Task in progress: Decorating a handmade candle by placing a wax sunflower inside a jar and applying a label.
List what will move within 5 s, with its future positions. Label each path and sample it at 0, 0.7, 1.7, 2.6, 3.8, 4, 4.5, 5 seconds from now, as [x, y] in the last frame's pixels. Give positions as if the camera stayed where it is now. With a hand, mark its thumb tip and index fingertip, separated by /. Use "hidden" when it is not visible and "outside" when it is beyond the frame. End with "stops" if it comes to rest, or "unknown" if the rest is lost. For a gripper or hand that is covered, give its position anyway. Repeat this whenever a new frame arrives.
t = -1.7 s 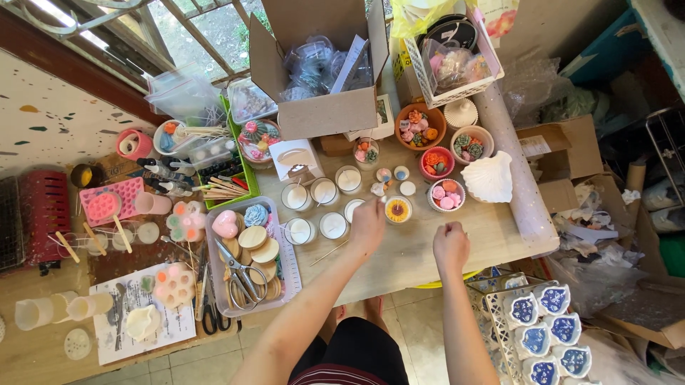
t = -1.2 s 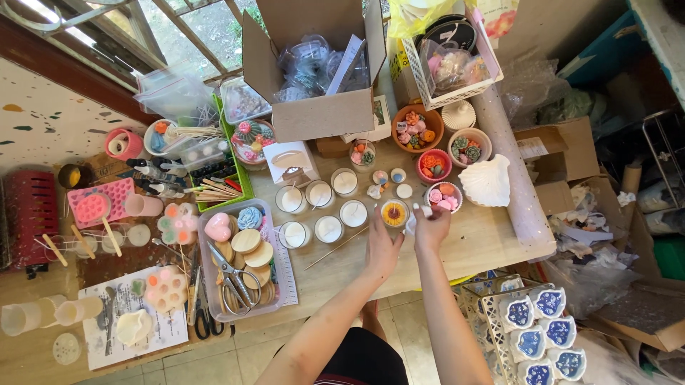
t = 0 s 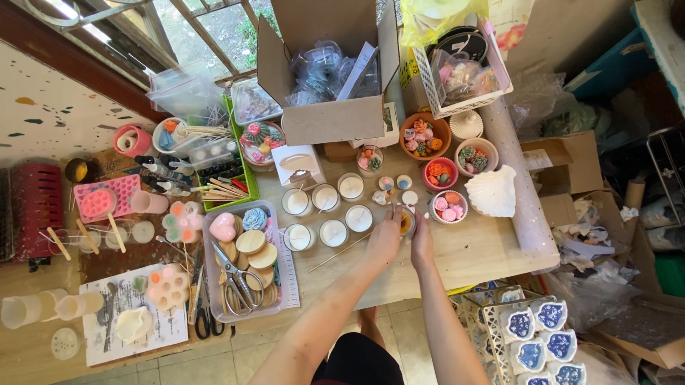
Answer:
white tissue: [415, 222] [413, 240] [409, 239] [409, 231] [409, 252] [401, 252] hidden hidden
left hand: [394, 233]/[395, 204] [396, 239]/[404, 203] [394, 238]/[398, 216] [397, 236]/[388, 215] [391, 245]/[384, 213] [386, 243]/[386, 217] [381, 246]/[389, 221] [387, 248]/[390, 221]
right hand: [426, 216]/[411, 207] [426, 224]/[416, 218] [426, 222]/[411, 217] [412, 220]/[407, 211] [430, 233]/[425, 227] [400, 235]/[404, 222] [398, 229]/[402, 214] [402, 228]/[409, 216]

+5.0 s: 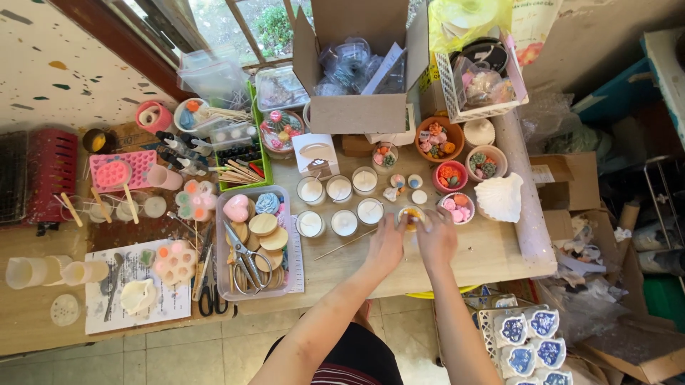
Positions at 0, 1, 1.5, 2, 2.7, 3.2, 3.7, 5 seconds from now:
glass jar candle with wax sunflower: [410, 218] [385, 227] [385, 227] [385, 227] [401, 221] [389, 377] outside [462, 246]
white tissue: hidden [338, 317] [326, 327] [344, 260] stops
left hand: [399, 241]/[404, 215] [329, 331]/[333, 312] [317, 330]/[326, 314] [206, 312]/[217, 318] [205, 303]/[208, 300] [362, 286]/[442, 293] [380, 247]/[459, 305] [330, 236]/[330, 255]
right hand: [416, 222]/[423, 211] [349, 310]/[343, 309] [334, 317]/[331, 313] [369, 255]/[389, 244] [397, 222]/[421, 207] [515, 342]/[447, 220] [495, 374]/[449, 234] [442, 240]/[492, 228]

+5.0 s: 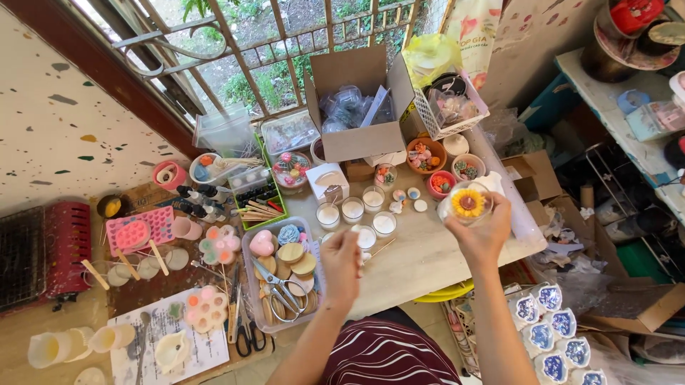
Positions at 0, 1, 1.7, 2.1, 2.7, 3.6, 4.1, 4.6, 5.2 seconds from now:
glass jar candle with wax sunflower: [466, 205] [475, 221] [430, 238] [410, 240] stops
left hand: [356, 230]/[359, 247] [340, 294]/[337, 285] unknown
right hand: [444, 219]/[480, 199] [486, 235]/[485, 193] [418, 246]/[441, 229] [432, 254]/[458, 235] outside outside outside outside outside

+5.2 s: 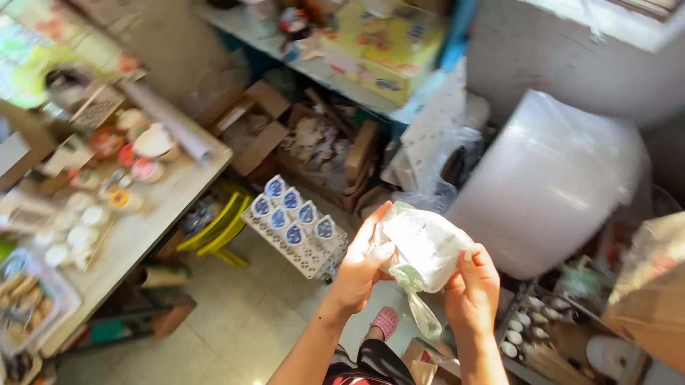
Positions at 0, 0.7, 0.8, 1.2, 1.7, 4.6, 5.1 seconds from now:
green plastic bag of labels: [422, 249] [128, 296] [112, 297] [117, 304] [85, 330] [684, 285] [684, 285]
white roll of printed labels: hidden hidden hidden hidden hidden [631, 302] [634, 332]
left hand: [387, 246]/[388, 208] [53, 320]/[89, 282] [43, 331]/[75, 294] [22, 361]/[43, 313] outside unknown
right hand: [465, 251]/[457, 250] [110, 317]/[100, 316] [88, 310]/[88, 309] [127, 283]/[124, 269] [155, 315]/[150, 300] [652, 319]/[673, 326] [625, 337]/[647, 350]

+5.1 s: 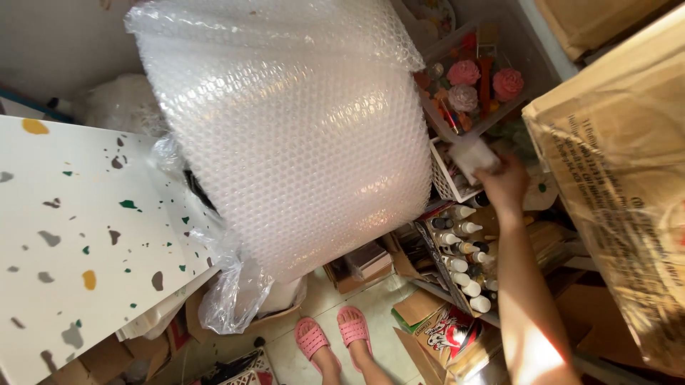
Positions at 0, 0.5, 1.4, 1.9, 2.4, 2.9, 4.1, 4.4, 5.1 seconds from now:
white roll of printed labels: [473, 158] [449, 309] hidden hidden hidden hidden hidden hidden hidden
right hand: [475, 172]/[495, 159] [476, 333]/[470, 295] unknown

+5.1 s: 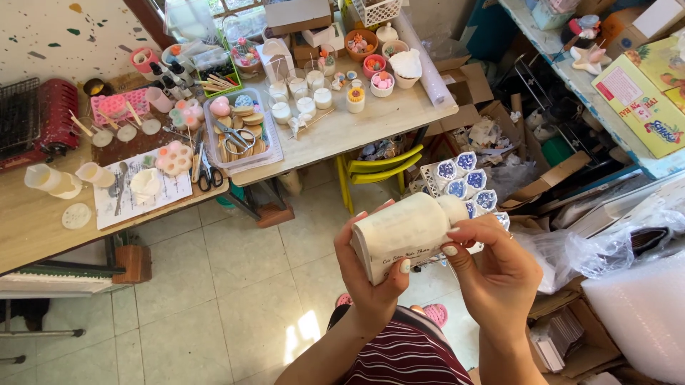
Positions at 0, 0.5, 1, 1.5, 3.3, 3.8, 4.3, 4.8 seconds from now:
glass jar candle with wax sunflower: [355, 99] [355, 99] [355, 99] [355, 99] [355, 99] [355, 99] [368, 97] [387, 42]
clear label sticker: hidden hidden hidden [430, 248] [683, 363] [505, 174] [437, 125] [450, 45]
left hand: [403, 262]/[363, 216] [404, 264]/[364, 223] [407, 265]/[365, 223] [403, 246]/[360, 206] [520, 357]/[520, 356] [374, 233]/[370, 245] [376, 129]/[358, 107] [384, 72]/[382, 65]
right hand: [443, 246]/[452, 233] [444, 247]/[454, 235] [444, 245]/[454, 238] [441, 234]/[454, 234] outside [524, 172]/[529, 168] [449, 126]/[469, 113] [469, 48]/[494, 28]

